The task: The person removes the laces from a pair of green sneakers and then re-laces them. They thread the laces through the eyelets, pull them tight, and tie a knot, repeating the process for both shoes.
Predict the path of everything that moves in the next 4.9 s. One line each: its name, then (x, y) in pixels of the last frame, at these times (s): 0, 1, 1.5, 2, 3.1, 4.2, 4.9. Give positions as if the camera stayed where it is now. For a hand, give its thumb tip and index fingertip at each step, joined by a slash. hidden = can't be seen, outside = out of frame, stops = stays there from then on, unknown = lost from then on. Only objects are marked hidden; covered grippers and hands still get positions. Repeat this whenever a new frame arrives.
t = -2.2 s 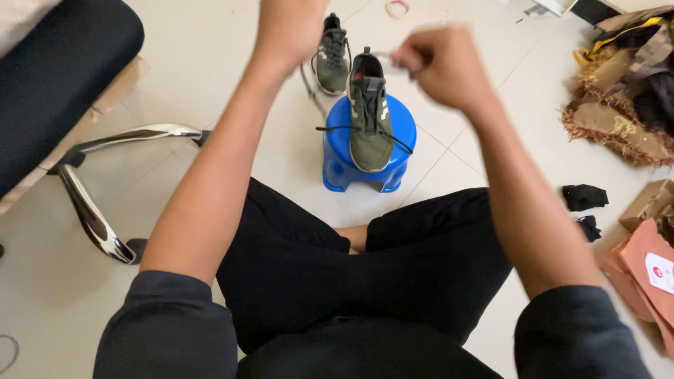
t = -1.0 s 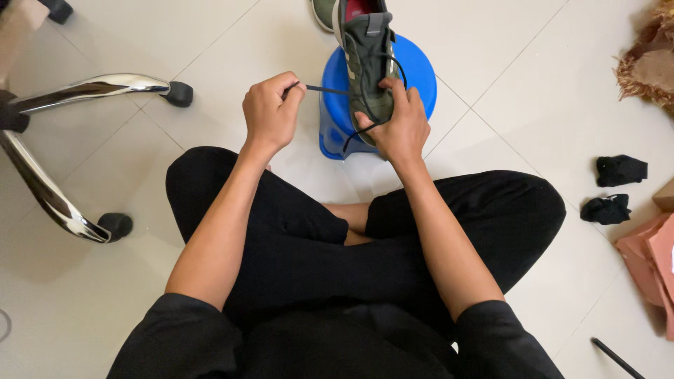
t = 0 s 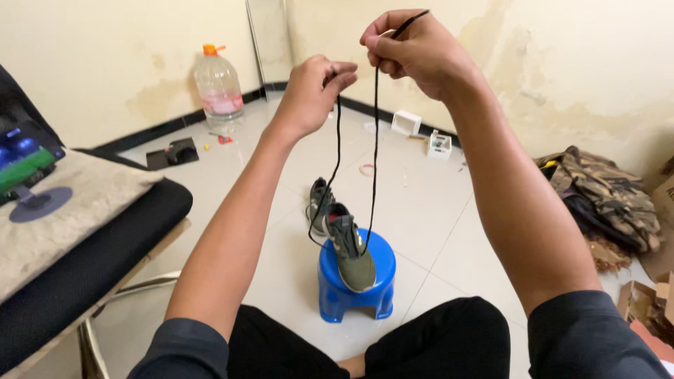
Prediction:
green sneaker: (349, 248) (349, 248) (349, 248) (339, 214) stops
black shoelace: (371, 200) (372, 146) (385, 273) (373, 250) (366, 226) (343, 229) (349, 228)
left hand: (354, 72)/(347, 76) (387, 19)/(372, 25) unknown

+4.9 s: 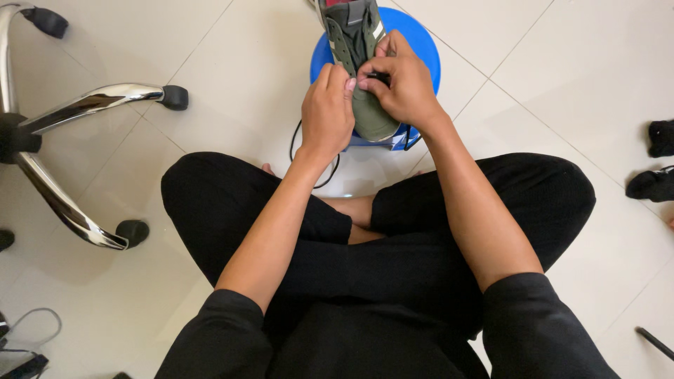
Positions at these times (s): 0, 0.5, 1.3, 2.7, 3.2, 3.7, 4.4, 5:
green sneaker: (361, 55) (366, 55) (369, 52) (391, 99) (391, 99) (391, 99) (366, 60) (368, 63)
black shoelace: (371, 77) (409, 104) (386, 62) hidden hidden (402, 84) (415, 77) (423, 91)
left hand: (352, 78)/(347, 82) (350, 76)/(345, 83) (372, 78)/(342, 63) unknown
right hand: (361, 85)/(364, 75) (391, 62)/(397, 52) (394, 65)/(390, 60) unknown

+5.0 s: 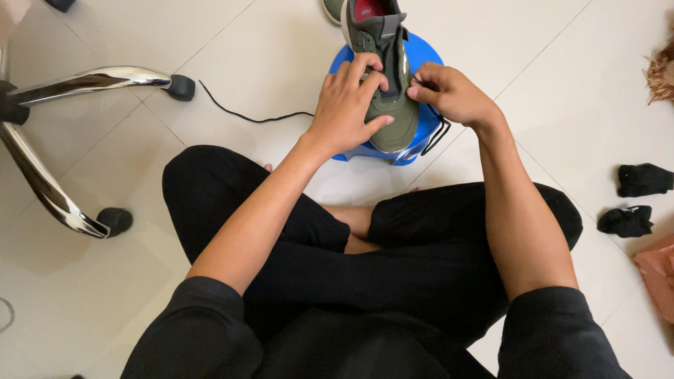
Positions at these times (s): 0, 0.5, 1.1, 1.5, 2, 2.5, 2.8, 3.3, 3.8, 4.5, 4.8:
green sneaker: (385, 72) (386, 71) (377, 60) (398, 56) (399, 65) (394, 66) (395, 61) (393, 74) (393, 73) (397, 72) (398, 71)
black shoelace: (430, 107) (429, 104) (382, 82) (382, 86) (382, 87) (378, 82) (381, 84) (344, 62) (358, 109) (365, 96) (362, 86)
left hand: (388, 123)/(381, 91) (390, 122)/(383, 83) (380, 87)/(359, 71) (383, 85)/(375, 67) (380, 89)/(377, 72) (367, 78)/(364, 77) (369, 74)/(364, 71) (367, 77)/(366, 72) (363, 78)/(359, 78) stops
right hand: (412, 92)/(420, 93) (414, 89)/(421, 94) (388, 80)/(386, 71) (388, 83)/(394, 75) (384, 87)/(393, 83) (387, 85)/(392, 72) (386, 113)/(390, 86) outside (420, 109)/(403, 96) (397, 88)/(399, 86) (390, 77)/(390, 83)

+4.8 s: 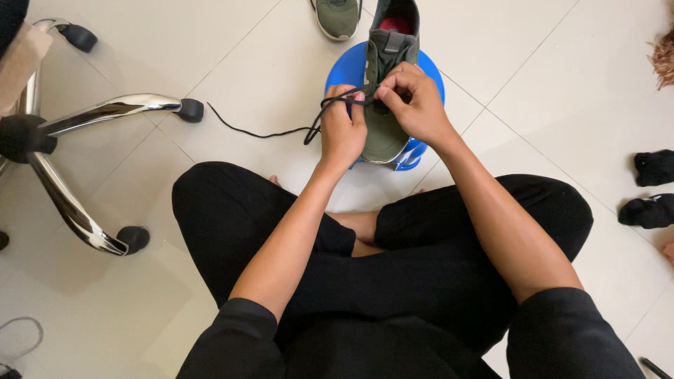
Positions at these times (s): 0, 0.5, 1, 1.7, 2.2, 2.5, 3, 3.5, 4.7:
black shoelace: (356, 101) (340, 89) (333, 98) (379, 91) (381, 85) (376, 87) (381, 93) (381, 93) (376, 98)
left hand: (360, 95)/(357, 94) (298, 82)/(303, 79) (219, 90)/(200, 73) (341, 73)/(337, 82) (332, 70)/(339, 76) (348, 83)/(344, 70) (336, 70)/(352, 91) (368, 88)/(360, 92) (366, 94)/(354, 94)
right hand: (381, 90)/(383, 96) (383, 86)/(381, 99) (397, 74)/(385, 86) (428, 65)/(436, 86) (423, 74)/(426, 86) (409, 78)/(399, 86) (405, 77)/(411, 99) (408, 82)/(401, 90) (385, 97)/(394, 101)

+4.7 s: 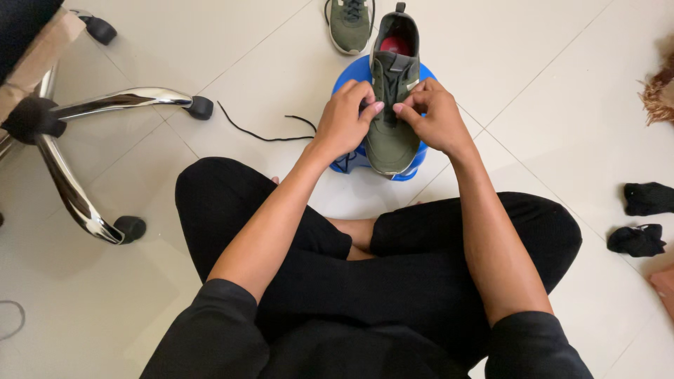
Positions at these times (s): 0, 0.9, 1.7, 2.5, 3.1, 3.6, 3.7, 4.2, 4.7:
green sneaker: (393, 97) (395, 99) (396, 96) (403, 103) (408, 109) (412, 111) (412, 111) (415, 112) (400, 110)
black shoelace: (388, 108) (372, 119) (376, 115) (418, 113) (471, 100) (483, 105) (482, 104) (483, 104) (480, 71)
left hand: (378, 103)/(366, 102) (365, 96)/(352, 97) (374, 123)/(372, 109) (397, 118)/(399, 112) (420, 128)/(417, 126) (422, 131)/(418, 129) (422, 131)/(419, 128) (424, 133)/(422, 130) (462, 81)/(462, 88)
right hand: (396, 108)/(403, 113) (394, 105)/(403, 97) (386, 128)/(376, 109) (428, 89)/(427, 89) (573, 59)/(548, 61) (588, 90)/(571, 92) (585, 90)/(570, 92) (582, 83)/(569, 87) (581, 80)/(571, 85)

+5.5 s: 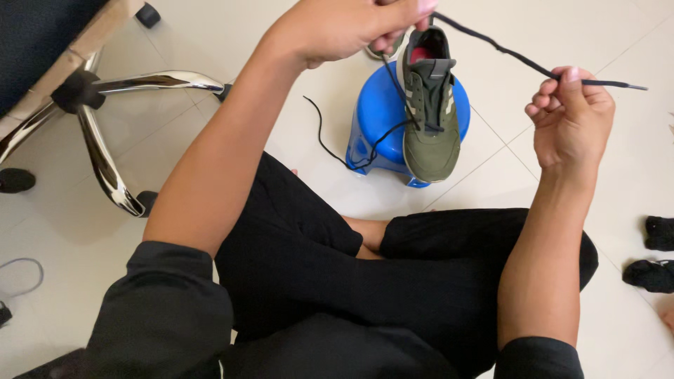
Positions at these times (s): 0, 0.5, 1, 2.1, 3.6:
black shoelace: (448, 21) (365, 74) (355, 110) (377, 130) (358, 131)
left hand: (425, 6)/(414, 32) (338, 68)/(333, 77) (299, 108)/(297, 117) (351, 129)/(350, 118) (425, 117)/(427, 119)
right hand: (575, 65)/(558, 73) (553, 71)/(541, 79) (489, 97)/(487, 98) (440, 120)/(444, 116) (442, 102)/(443, 111)

